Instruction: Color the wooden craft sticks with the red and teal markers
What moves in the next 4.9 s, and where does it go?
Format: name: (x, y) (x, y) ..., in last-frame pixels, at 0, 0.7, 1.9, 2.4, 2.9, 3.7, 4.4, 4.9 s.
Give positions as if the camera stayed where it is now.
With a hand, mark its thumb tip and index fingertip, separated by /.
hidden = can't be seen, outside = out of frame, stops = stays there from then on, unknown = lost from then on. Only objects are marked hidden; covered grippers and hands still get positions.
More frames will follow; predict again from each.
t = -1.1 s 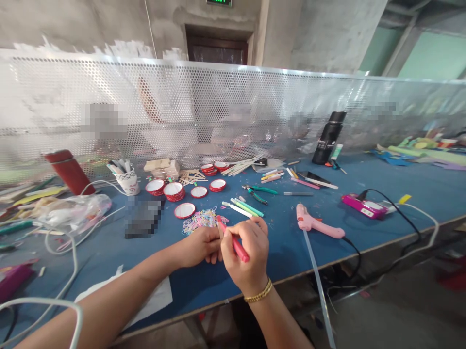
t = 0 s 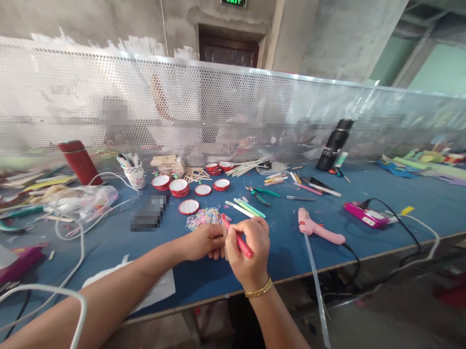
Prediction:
red marker: (237, 238) (239, 235) (244, 234) (244, 236) (240, 240) (240, 226) (241, 234) (237, 238)
right hand: (235, 229)/(234, 235) (236, 227)/(235, 233) (240, 226)/(237, 223) (242, 228)/(241, 233) (238, 231)/(236, 238) (235, 221)/(233, 219) (237, 226)/(238, 232) (232, 228)/(232, 233)

